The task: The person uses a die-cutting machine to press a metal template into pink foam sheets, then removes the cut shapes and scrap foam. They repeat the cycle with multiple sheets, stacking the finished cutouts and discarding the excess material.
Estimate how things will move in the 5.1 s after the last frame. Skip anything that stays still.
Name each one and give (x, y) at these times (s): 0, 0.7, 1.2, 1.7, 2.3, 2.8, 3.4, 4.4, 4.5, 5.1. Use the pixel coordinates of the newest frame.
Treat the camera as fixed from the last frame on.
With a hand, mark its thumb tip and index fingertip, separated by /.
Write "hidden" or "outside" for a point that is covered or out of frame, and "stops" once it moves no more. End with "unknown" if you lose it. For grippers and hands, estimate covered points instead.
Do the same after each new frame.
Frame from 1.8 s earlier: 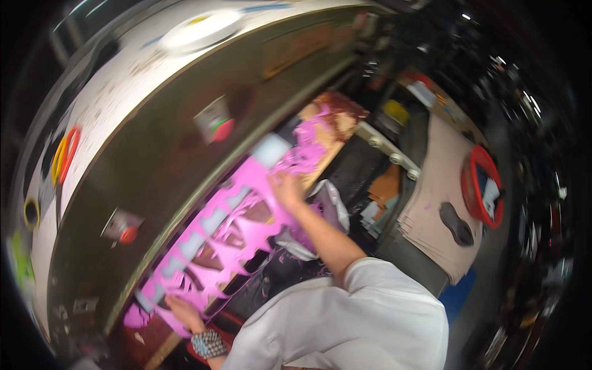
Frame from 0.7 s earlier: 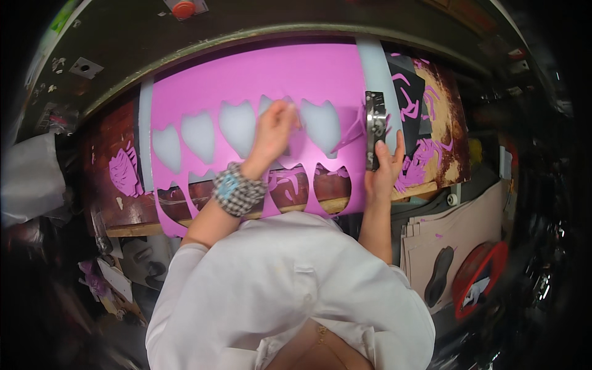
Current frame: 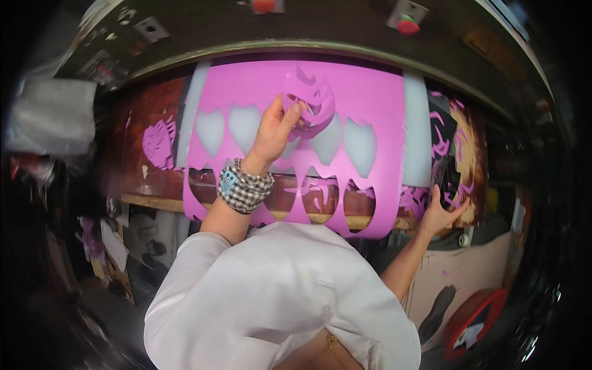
pink foam sheet: (291, 129) (291, 129) (291, 129) (291, 129) (284, 124) (273, 120) (277, 107) (273, 159) (277, 168) (312, 139)
metal cutting die: (446, 180) (355, 191) (355, 191) (392, 135) (421, 142) (454, 197) (222, 102) (211, 125) stops
wooden sliding tray: (296, 180) (296, 180) (296, 180) (296, 180) (296, 180) (296, 180) (296, 180) (240, 173) (242, 184) (247, 150)
white cutting board: (301, 120) (301, 120) (301, 120) (301, 120) (301, 120) (301, 120) (301, 120) (260, 140) (265, 148) (267, 134)
slotted pink foam cutout: (310, 102) (262, 162) (222, 170) (152, 134) hidden hidden hidden hidden hidden hidden
left hand: (292, 104)/(302, 106) (239, 162)/(245, 152) (212, 174)/(219, 164) (141, 135)/(138, 139) (175, 157)/(171, 154) (182, 120)/(175, 116) (198, 137)/(192, 127) (200, 171)/(198, 174) (200, 171)/(197, 176) (202, 173)/(203, 172)
right hand: (438, 187)/(468, 195) (279, 142)/(286, 149) (287, 122)/(298, 140) (390, 146)/(403, 135) (423, 154)/(433, 149) (462, 209)/(447, 191) (233, 125)/(259, 92) (402, 106)/(454, 139) (399, 128)/(452, 156) (421, 153)/(425, 151)

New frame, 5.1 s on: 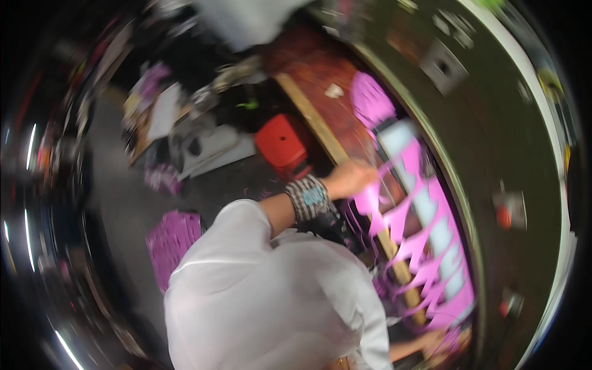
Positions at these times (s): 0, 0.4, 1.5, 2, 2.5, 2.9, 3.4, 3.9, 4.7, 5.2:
pink foam sheet: (421, 236) (433, 231) (401, 250) (401, 250) (366, 280) (365, 273) (444, 233) (444, 233) (444, 233) (397, 253)
metal cutting die: (426, 162) (426, 162) (408, 209) (400, 207) (400, 207) (400, 207) (400, 207) (424, 219) (432, 228) (427, 236)
wooden sliding tray: (388, 194) (340, 232) (340, 232) (340, 232) (340, 232) (342, 237) (348, 242) (348, 242) (348, 242) (345, 237)
white cutting board: (430, 213) (423, 225) (423, 225) (423, 225) (423, 225) (389, 255) (407, 226) (407, 226) (407, 226) (395, 231)
slotted pink foam cutout: hidden hidden (372, 183) (342, 177) (323, 206) (322, 206) (334, 163) (411, 198) (392, 190) (313, 178)
left hand: (374, 180)/(373, 179) (393, 157)/(395, 149) (364, 167)/(357, 168) (329, 162)/(330, 172) (316, 191)/(312, 189) (312, 192)/(309, 190) (322, 156)/(323, 166) (415, 183)/(405, 192) (387, 172)/(383, 175) (305, 164)/(312, 163)
right hand: (457, 311)/(458, 313) (444, 200)/(459, 195) (393, 218)/(433, 218) (441, 270)/(466, 283) (456, 333)/(453, 365) (415, 343)/(414, 345) (418, 254)/(441, 252) (430, 231)/(445, 228) (418, 234)/(457, 238) (481, 317)/(486, 334)

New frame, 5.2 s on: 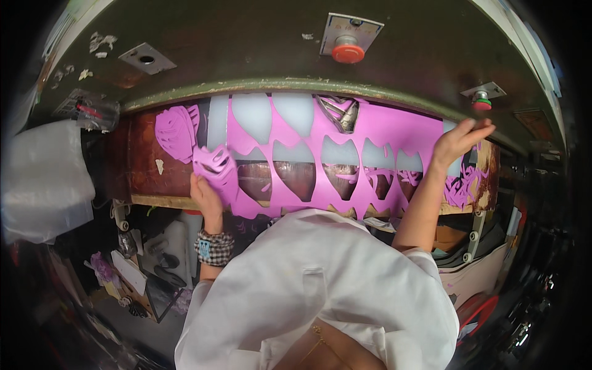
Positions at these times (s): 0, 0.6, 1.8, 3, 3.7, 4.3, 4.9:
pink foam sheet: (319, 148) (322, 186) (330, 137) stops
metal cutting die: (338, 113) (338, 113) (338, 113) (425, 157) (459, 184) (467, 204) (422, 142)
wooden sliding tray: (301, 176) (321, 192) stops
slotted pink foam cutout: (217, 173) (231, 185) (185, 155) hidden hidden hidden hidden
slotted pink foam cutout: hidden hidden hidden hidden (451, 170) (387, 144) (367, 131)
left hand: (201, 173)/(206, 166) (213, 182)/(213, 178) (165, 152)/(170, 145) (411, 144)/(405, 146) (440, 168)/(436, 168) (373, 147)/(372, 148) (364, 141)/(370, 136)
right hand: (461, 108)/(487, 115) (445, 162)/(471, 168) (354, 215)/(353, 215) (430, 170)/(454, 161) (471, 199)/(466, 185) (469, 214)/(482, 214) (440, 165)/(449, 155)

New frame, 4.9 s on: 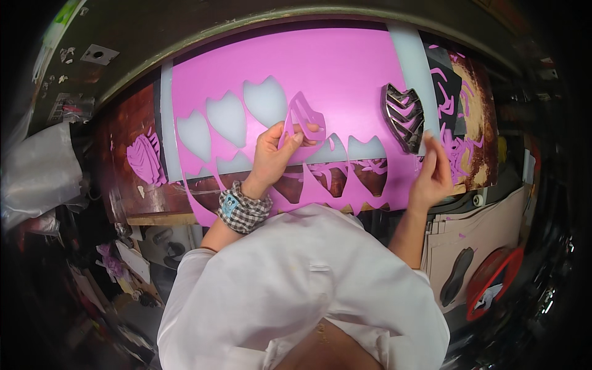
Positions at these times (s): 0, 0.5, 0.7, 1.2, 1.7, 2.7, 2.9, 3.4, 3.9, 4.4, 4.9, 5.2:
pink foam sheet: (291, 106) (291, 106) (291, 106) (291, 106) (291, 106) (291, 106) (286, 119) (273, 101) (281, 95) (282, 129) stops
metal cutting die: (403, 117) (403, 117) (403, 117) (403, 117) (392, 101) (278, 73) (270, 49) (270, 49) (270, 49) (288, 84) (363, 125) (410, 153)
wooden sliding tray: (291, 176) (291, 176) (291, 176) (291, 176) (291, 176) (291, 176) (277, 153) (265, 112) (274, 114) (289, 191) stops
white cutting board: (291, 97) (291, 97) (291, 97) (291, 97) (291, 97) (291, 97) (285, 101) (271, 79) (279, 75) (285, 109) stops
slotted pink foam cutout: (304, 122) (302, 156) (283, 154) (298, 155) (154, 157) hidden hidden hidden hidden hidden hidden hidden
slotted pink foam cutout: hidden hidden hidden hidden hidden hidden hidden hidden hidden hidden (352, 132) (339, 145)
left hand: (300, 136)/(310, 127) (290, 162)/(302, 158) (270, 156)/(284, 157) (257, 149)/(262, 149) (145, 161)/(143, 170) (193, 147)/(184, 138) (183, 156)/(177, 153) (178, 123)/(168, 119) (174, 141)/(176, 144) (253, 131)/(243, 109) (334, 133)/(330, 128) (325, 134)/(326, 139)
right hand: (409, 150)/(423, 135) (315, 159)/(316, 142) (303, 157)/(299, 144) (335, 136)/(327, 141) (395, 119)/(409, 108) (317, 94)/(347, 67) (366, 48)/(402, 42) outside (400, 98)/(403, 97) (291, 104)/(312, 69) (366, 144)/(400, 121) (424, 171)/(420, 151)

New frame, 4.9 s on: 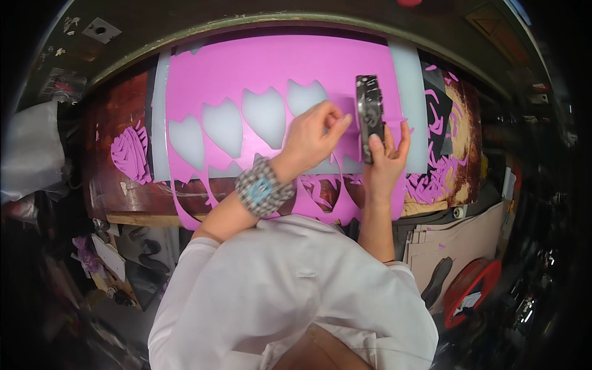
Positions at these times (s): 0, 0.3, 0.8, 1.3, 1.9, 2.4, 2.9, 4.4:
pink foam sheet: (287, 120) (287, 120) (287, 120) (272, 108) (277, 89) (283, 89) (282, 119) (282, 119)
metal cutting die: (370, 116) (408, 153) (394, 119) (349, 50) (349, 50) (349, 50) (351, 102) (319, 122)
wooden sliding tray: (282, 180) (282, 180) (282, 180) (266, 136) (268, 95) (274, 108) (261, 177) (261, 177)
white cutting board: (287, 106) (287, 106) (287, 106) (280, 87) (277, 61) (284, 61) (282, 100) (282, 100)
slotted pink foam cutout: (355, 125) (343, 135) (265, 122) (182, 145) (181, 93) (173, 120) (180, 129) (200, 167)
left hand: (341, 120)/(337, 116) (332, 121)/(330, 128) (250, 117)/(255, 129) (161, 140)/(165, 142) (169, 94)/(166, 98) (157, 126)/(160, 128) (160, 128)/(171, 132) (176, 162)/(190, 156)
right hand: (370, 137)/(402, 121) (421, 172)/(416, 155) (386, 144)/(422, 130) (378, 55)/(416, 51) (388, 31)/(431, 34) (402, 107)/(407, 109) (341, 115)/(378, 91) (304, 140)/(330, 111)

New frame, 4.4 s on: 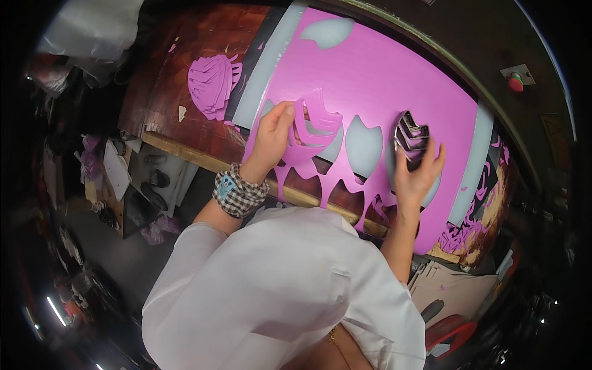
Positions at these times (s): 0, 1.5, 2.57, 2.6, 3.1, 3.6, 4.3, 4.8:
pink foam sheet: (365, 125) (364, 110) (347, 158) (347, 161) (351, 162) (335, 109) stops
metal cutting die: (412, 140) (354, 94) hidden hidden (313, 88) stops
stack of pink foam cutouts: (213, 86) (213, 86) (213, 86) (213, 86) (213, 86) (220, 76) (215, 76) (213, 75)
wooden sliding tray: (314, 171) (314, 171) (314, 171) (314, 171) (313, 150) (294, 143) stops
white cutting board: (365, 106) (365, 106) (365, 106) (365, 106) (362, 125) (351, 98) stops
left hand: (292, 107)/(305, 109) (275, 80)/(270, 58) (250, 141)/(246, 145) (250, 141)/(247, 145) (249, 148)/(244, 154) (213, 74)/(201, 66) (196, 76)/(201, 70) (194, 74)/(194, 66)
right hand: (403, 149)/(434, 137) (347, 115)/(380, 86) (485, 159)/(507, 202) (483, 163)/(505, 205) (448, 212)/(452, 216) (422, 112)/(425, 105) (222, 66)/(224, 62) (217, 65)/(220, 51)

